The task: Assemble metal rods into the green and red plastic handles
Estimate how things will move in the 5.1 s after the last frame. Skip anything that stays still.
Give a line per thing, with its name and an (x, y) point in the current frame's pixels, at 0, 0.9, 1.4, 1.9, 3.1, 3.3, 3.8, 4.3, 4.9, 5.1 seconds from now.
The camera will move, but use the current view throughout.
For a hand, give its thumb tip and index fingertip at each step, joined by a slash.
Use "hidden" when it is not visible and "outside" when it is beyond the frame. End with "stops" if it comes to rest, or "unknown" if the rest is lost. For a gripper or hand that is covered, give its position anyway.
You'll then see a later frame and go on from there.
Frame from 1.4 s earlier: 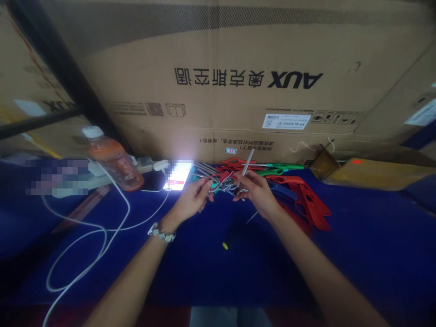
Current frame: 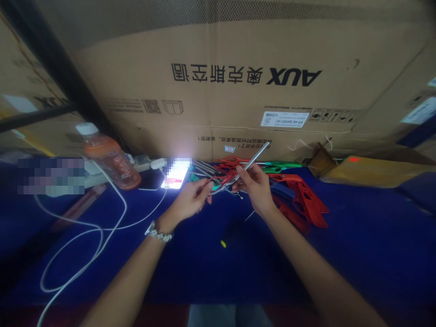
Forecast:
left hand: (215, 184)/(211, 198) (214, 181)/(212, 195) (216, 182)/(213, 195) (215, 181)/(212, 194) (215, 184)/(213, 197) (215, 184)/(213, 197) (214, 185)/(212, 198) (215, 186)/(212, 199) (217, 186)/(214, 198) (222, 196)/(218, 192)
right hand: (237, 166)/(242, 171) (234, 169)/(231, 169) (233, 170)/(229, 172) (232, 167)/(237, 170) (226, 169)/(231, 170) (227, 172)/(232, 174) stops

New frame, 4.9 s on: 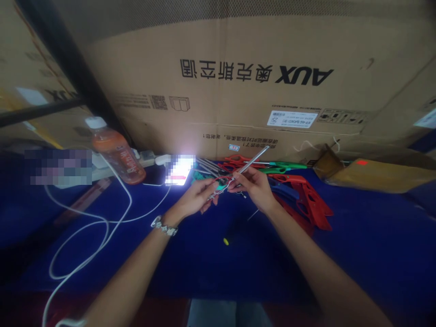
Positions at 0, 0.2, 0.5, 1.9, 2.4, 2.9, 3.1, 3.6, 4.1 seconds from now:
red handle half with metal rod and green trigger: (236, 175) (236, 175) (236, 176) (249, 181) stops
red plastic handle cover half: hidden hidden (233, 165) (235, 164) (220, 156) (208, 177) (215, 171) (216, 171) (228, 181)
left hand: (221, 184)/(217, 196) (226, 194)/(222, 190) (225, 192)/(220, 194) (221, 168)/(225, 167) (209, 138)/(205, 143) (225, 163)/(218, 155) (226, 165)/(229, 166) (222, 174)/(228, 158) (231, 189)/(234, 170)
right hand: (233, 174)/(234, 175) (233, 173)/(235, 175) (232, 174)/(234, 176) (253, 172)/(254, 176) (251, 172)/(252, 176) stops

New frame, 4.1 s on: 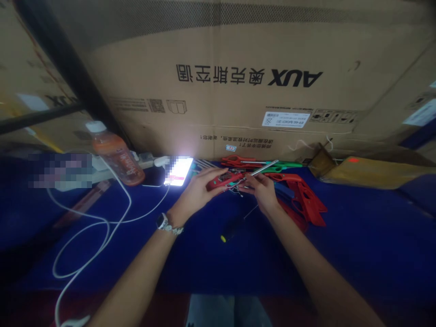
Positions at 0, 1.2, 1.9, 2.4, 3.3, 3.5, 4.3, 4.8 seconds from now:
left hand: (228, 188)/(230, 170) (230, 189)/(235, 173) (229, 187)/(231, 169) (230, 191)/(231, 171) (231, 189)/(221, 180) (227, 190)/(218, 183) (219, 186)/(212, 187) (218, 187)/(215, 184)

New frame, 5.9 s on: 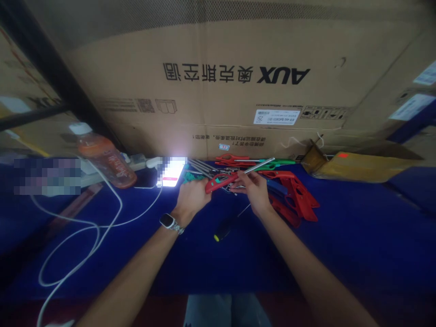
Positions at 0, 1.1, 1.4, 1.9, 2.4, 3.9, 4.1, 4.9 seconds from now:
left hand: (205, 189)/(206, 189) (214, 189)/(209, 185) (212, 190)/(210, 189) (224, 191)/(226, 177) (223, 191)/(222, 185) (220, 190)/(225, 186) (219, 190)/(223, 188) (224, 189)/(228, 180)

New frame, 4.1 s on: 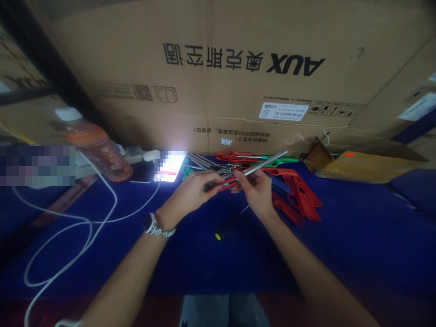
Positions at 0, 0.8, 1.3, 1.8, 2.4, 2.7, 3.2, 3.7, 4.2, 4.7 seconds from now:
red plastic handle cover half: (223, 185) (227, 181) (228, 179) (226, 179) (215, 196) (215, 194) (223, 178) (226, 183) (225, 178) (224, 178)
left hand: (221, 186)/(226, 185) (226, 185)/(230, 176) (226, 184)/(230, 175) (225, 183)/(229, 173) (230, 184)/(232, 187) (226, 186)/(228, 193) (227, 182)/(227, 190) (230, 183)/(224, 194) (222, 184)/(223, 178) (220, 183)/(221, 174)
right hand: (235, 171)/(241, 174) (240, 166)/(243, 174) (240, 166)/(242, 174) (245, 166)/(239, 173) (230, 172)/(231, 177) (232, 171)/(231, 177) (233, 174)/(232, 177) (231, 171)/(231, 178) (237, 169)/(231, 169) (255, 161)/(251, 170)

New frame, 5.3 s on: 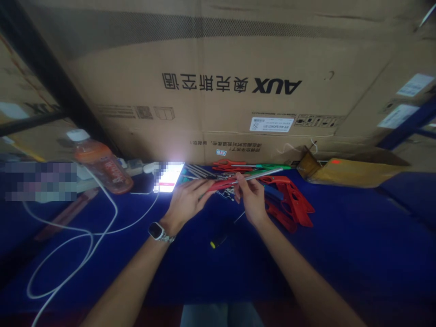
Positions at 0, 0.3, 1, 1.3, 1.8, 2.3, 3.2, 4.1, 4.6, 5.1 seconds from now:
red handle half with metal rod and green trigger: (241, 181) (241, 181) (239, 182) (241, 183) (241, 184) (230, 177) (228, 177) (231, 178) (236, 176) (216, 182)
red plastic handle cover half: (218, 186) (217, 188) (217, 191) (217, 192) (216, 194) (218, 188) (220, 189) (223, 189) (230, 188) (214, 206)
left hand: (214, 191)/(217, 182) (215, 193)/(218, 185) (220, 195)/(225, 187) (220, 197)/(223, 192) (223, 202)/(225, 188) unknown
right hand: (237, 174)/(234, 179) (227, 184)/(229, 182) (228, 183)/(232, 185) (229, 183)/(233, 186) (228, 185)/(228, 183) (221, 185)/(224, 183) (217, 192)/(223, 182) (219, 190)/(224, 183) (223, 183)/(226, 184) (211, 191)/(210, 193)

